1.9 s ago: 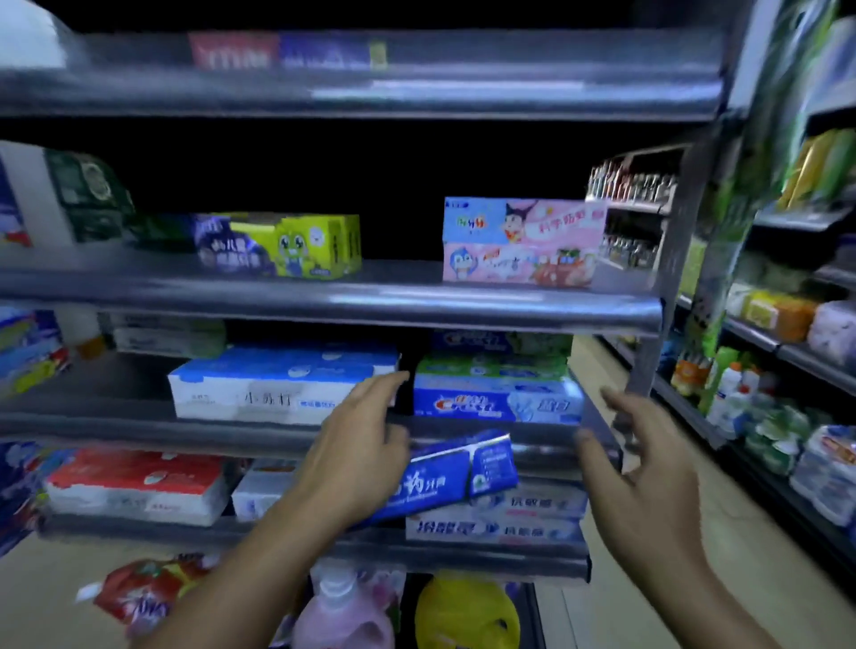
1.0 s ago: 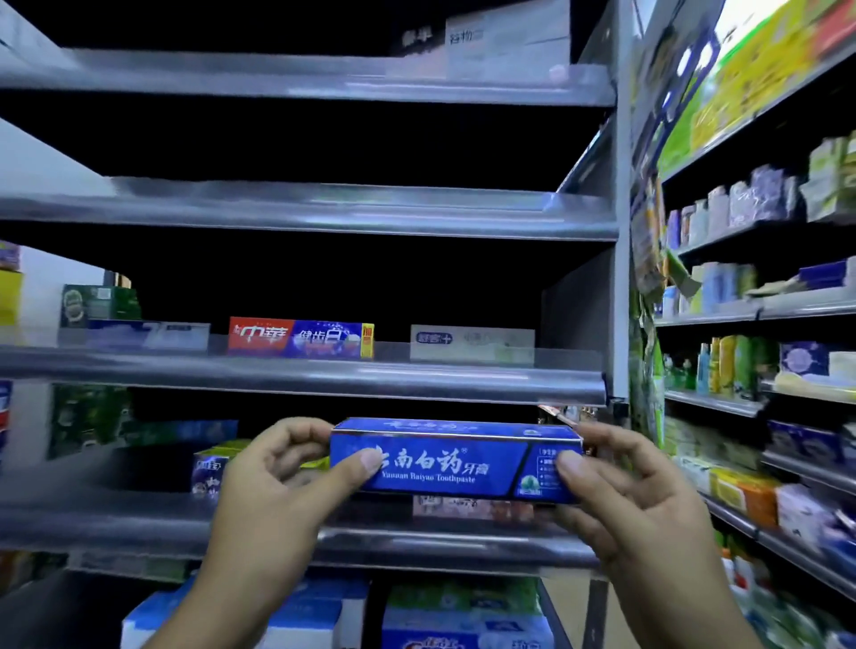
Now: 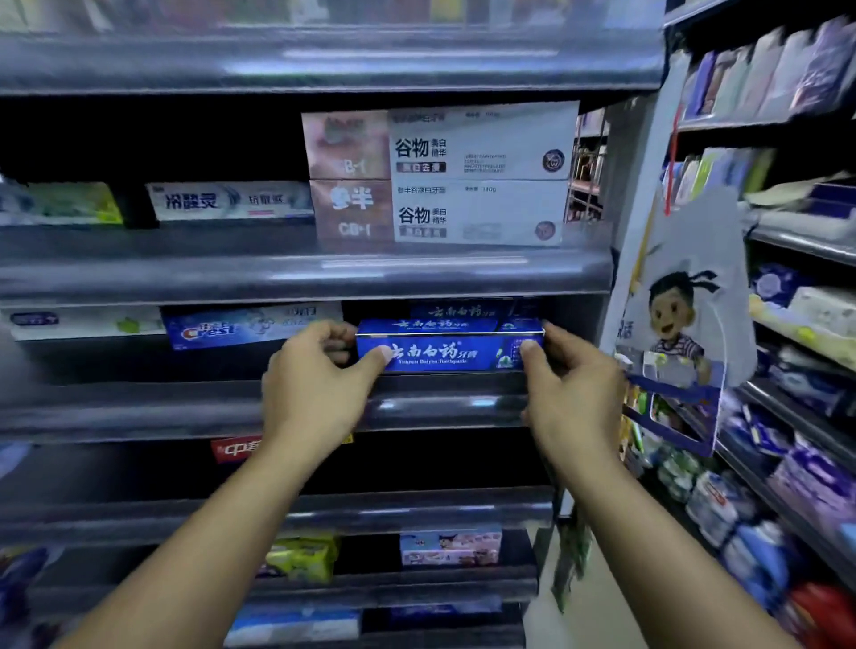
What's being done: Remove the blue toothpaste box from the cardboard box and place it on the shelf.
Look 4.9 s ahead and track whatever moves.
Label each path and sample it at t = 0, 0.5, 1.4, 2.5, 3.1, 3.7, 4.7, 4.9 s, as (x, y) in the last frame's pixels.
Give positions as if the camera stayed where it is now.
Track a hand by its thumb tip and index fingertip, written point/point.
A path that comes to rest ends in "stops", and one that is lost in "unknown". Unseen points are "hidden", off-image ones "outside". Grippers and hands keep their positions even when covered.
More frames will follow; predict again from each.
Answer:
dark blue Yunnan Baiyao toothpaste box: (449, 347) (466, 344) hidden hidden hidden hidden (467, 344) (467, 344)
dark blue Yunnan Baiyao toothpaste box: hidden hidden outside outside outside outside (435, 569) (455, 460)
left hand: (392, 342)/(359, 345) (414, 333)/(384, 329) outside outside outside outside outside/(324, 552) (311, 541)/(347, 448)
right hand: (529, 339)/(534, 321) (533, 342)/(545, 329) outside outside outside outside (515, 553)/(549, 529) (536, 442)/(566, 428)

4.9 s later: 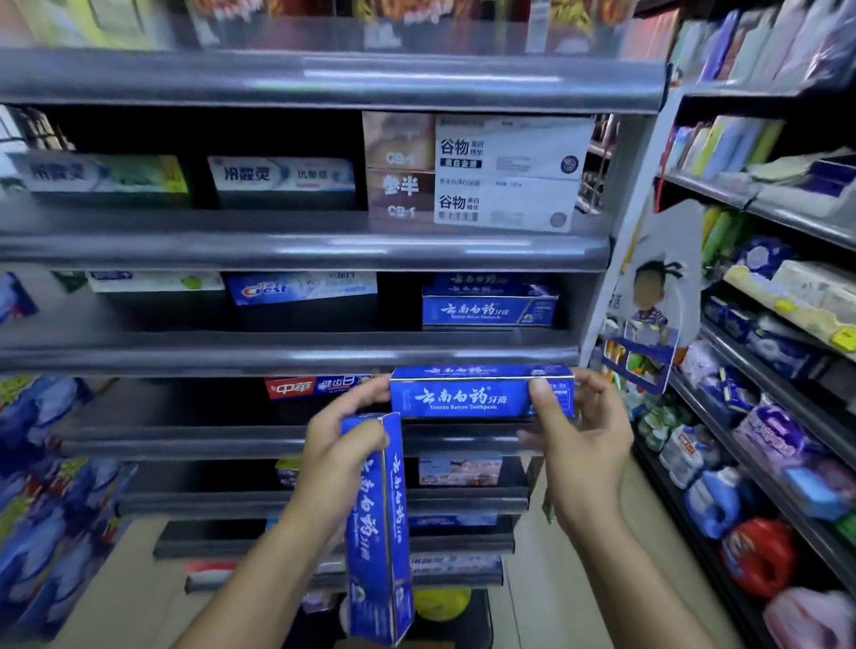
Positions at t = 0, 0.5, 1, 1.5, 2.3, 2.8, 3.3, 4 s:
dark blue Yunnan Baiyao toothpaste box: (481, 393) (488, 299) (487, 283) (488, 281) (488, 281) (488, 281) hidden hidden
dark blue Yunnan Baiyao toothpaste box: (377, 526) (410, 410) (430, 378) (430, 369) (493, 310) (491, 323) hidden hidden
left hand: (385, 442)/(402, 384) (418, 337)/(413, 286) (430, 308)/(424, 306) (380, 309)/(370, 323) (441, 306)/(427, 307) (394, 420)/(392, 405) outside outside
right hand: (540, 382)/(562, 374) (538, 319)/(559, 283) (531, 312)/(563, 276) (458, 419)/(473, 390) (546, 313)/(557, 290) (505, 416)/(508, 401) outside outside

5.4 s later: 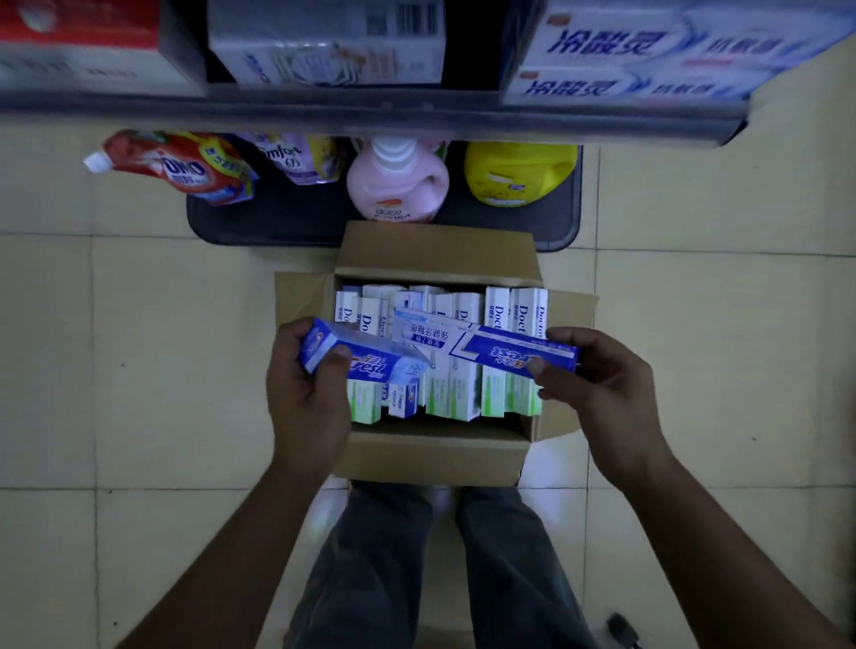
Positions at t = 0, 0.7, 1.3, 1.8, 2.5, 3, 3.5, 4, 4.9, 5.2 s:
blue and white Crest 7 toothpaste box: (484, 344) (491, 306) (585, 239) (629, 158) outside outside outside outside hidden hidden
light blue Crest toothpaste box: (364, 357) (419, 465) (406, 367) (454, 289) (542, 149) (534, 30) (677, 54) outside outside outside
left hand: (340, 349)/(338, 332) (494, 348)/(494, 334) (452, 260)/(458, 259) (449, 204)/(450, 187) unknown
right hand: (536, 363)/(548, 338) (504, 408)/(528, 387) (707, 190)/(730, 144) (760, 152)/(811, 118) outside outside (705, 202)/(760, 79) outside outside (794, 106)/outside

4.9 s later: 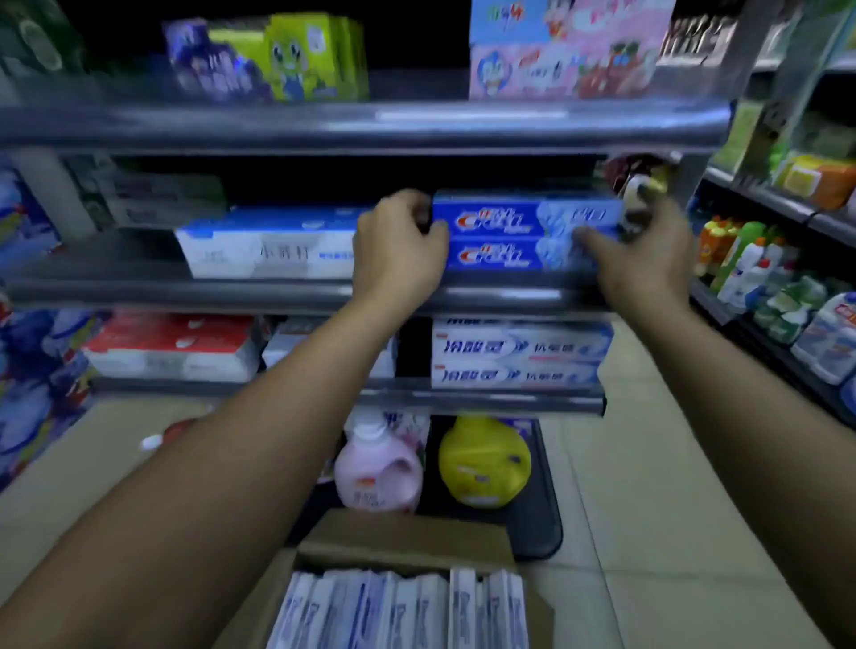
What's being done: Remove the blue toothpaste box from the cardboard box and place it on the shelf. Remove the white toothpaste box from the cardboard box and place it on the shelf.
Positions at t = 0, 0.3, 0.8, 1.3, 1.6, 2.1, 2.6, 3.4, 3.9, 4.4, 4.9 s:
light blue Crest toothpaste box: (527, 215) (356, 211) stops
white and green Doctor toothpaste box: outside outside outside outside (441, 590) (512, 548) (494, 545) (338, 496) (258, 463) (172, 386) (160, 285)
white and green Doctor toothpaste box: outside outside outside outside outside outside outside (264, 533) (154, 610) (87, 546) (111, 467)
left hand: (439, 220)/(437, 215) (383, 388)/(386, 383) outside/(436, 623) outside/(436, 623) (441, 631)/(432, 595) outside outside (226, 448)/(232, 452) (168, 462)/(192, 438) (57, 411)/(66, 386) (51, 315)/(66, 313)
right hand: (578, 219)/(623, 202) (533, 339)/(555, 307) (463, 531)/(464, 519) (470, 547)/(473, 537) (462, 556)/(476, 541) (506, 571)/(510, 531) (497, 559)/(494, 528) (369, 517)/(340, 502) (303, 417)/(295, 444) (210, 410)/(235, 358) (225, 282)/(228, 275)

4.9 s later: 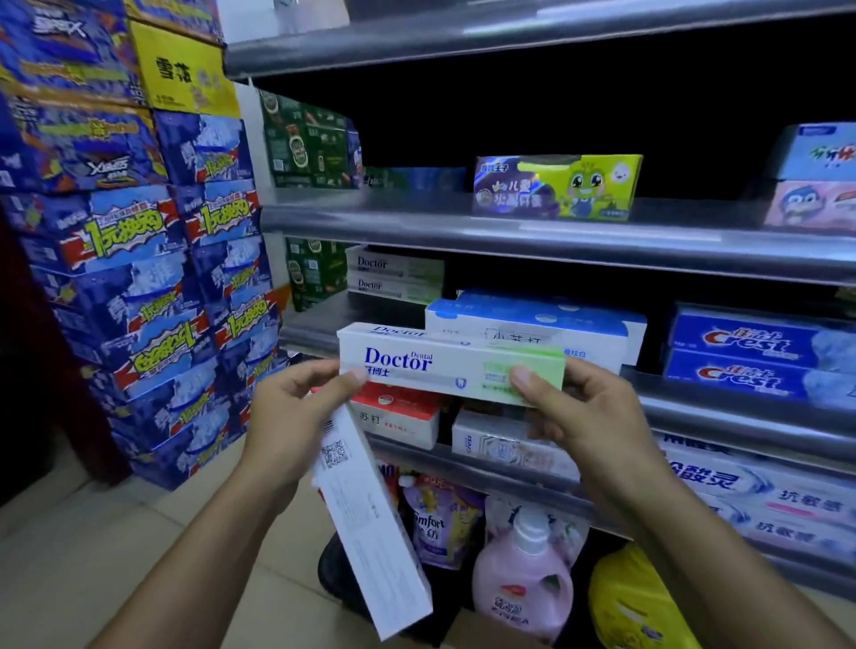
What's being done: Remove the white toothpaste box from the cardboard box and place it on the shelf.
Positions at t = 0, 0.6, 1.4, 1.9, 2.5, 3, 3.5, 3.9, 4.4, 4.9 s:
white and green Doctor toothpaste box: (451, 364) (408, 304) (373, 306) stops
white and green Doctor toothpaste box: (369, 515) (343, 411) (310, 392) (291, 349) (341, 353) (339, 306) (382, 277) stops
left hand: (363, 374)/(363, 371) (339, 308)/(336, 306) (311, 297)/(314, 296) (270, 274)/(262, 296) (238, 347)/(277, 343) (247, 299)/(248, 280) (319, 281)/(315, 264) (281, 307)/(270, 287) outside outside
right hand: (522, 375)/(508, 364) (441, 304)/(481, 285) (396, 312)/(407, 305) (220, 390)/(276, 348) (261, 377)/(283, 344) (343, 312)/(372, 300) (399, 309)/(389, 291) (392, 373)/(410, 350) outside outside

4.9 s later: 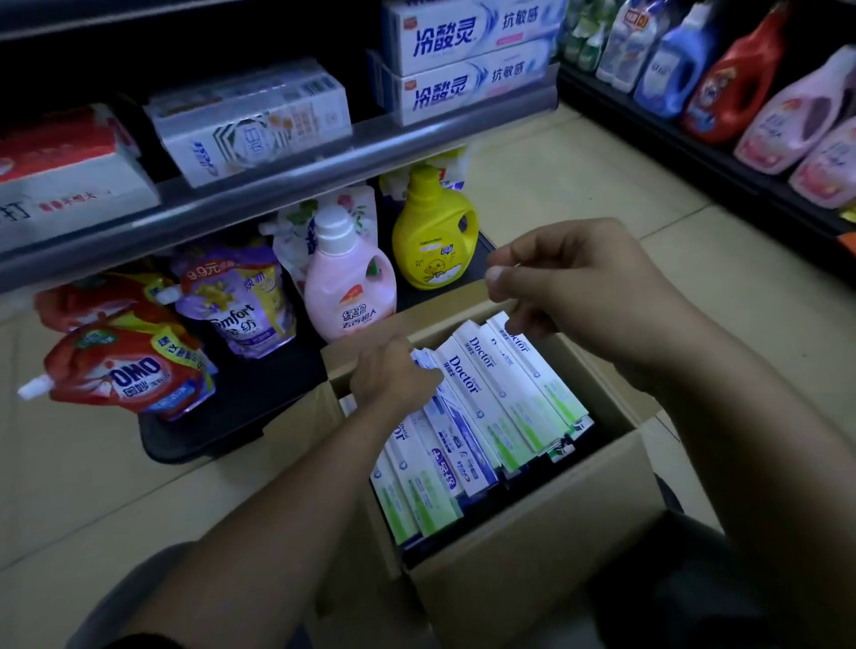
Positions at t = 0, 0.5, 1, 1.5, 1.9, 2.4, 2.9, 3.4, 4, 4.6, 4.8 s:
blue and white Crest 7 toothpaste box: (452, 426) (449, 360) (482, 326) (451, 284) (481, 41) outside outside outside outside stops
white and green Doctor toothpaste box: (417, 468) (417, 468) (418, 466) (392, 428) (307, 235) outside outside outside outside hidden hidden
left hand: (436, 370)/(418, 363) (446, 315)/(419, 278) (417, 392)/(377, 374) (384, 353)/(362, 350) (342, 201)/(328, 137) outside outside outside outside outside outside
right hand: (490, 277)/(493, 277) (428, 285)/(443, 226) (480, 248)/(498, 242) (497, 200)/(507, 200) outside/(595, 6) outside outside outside outside outside outside

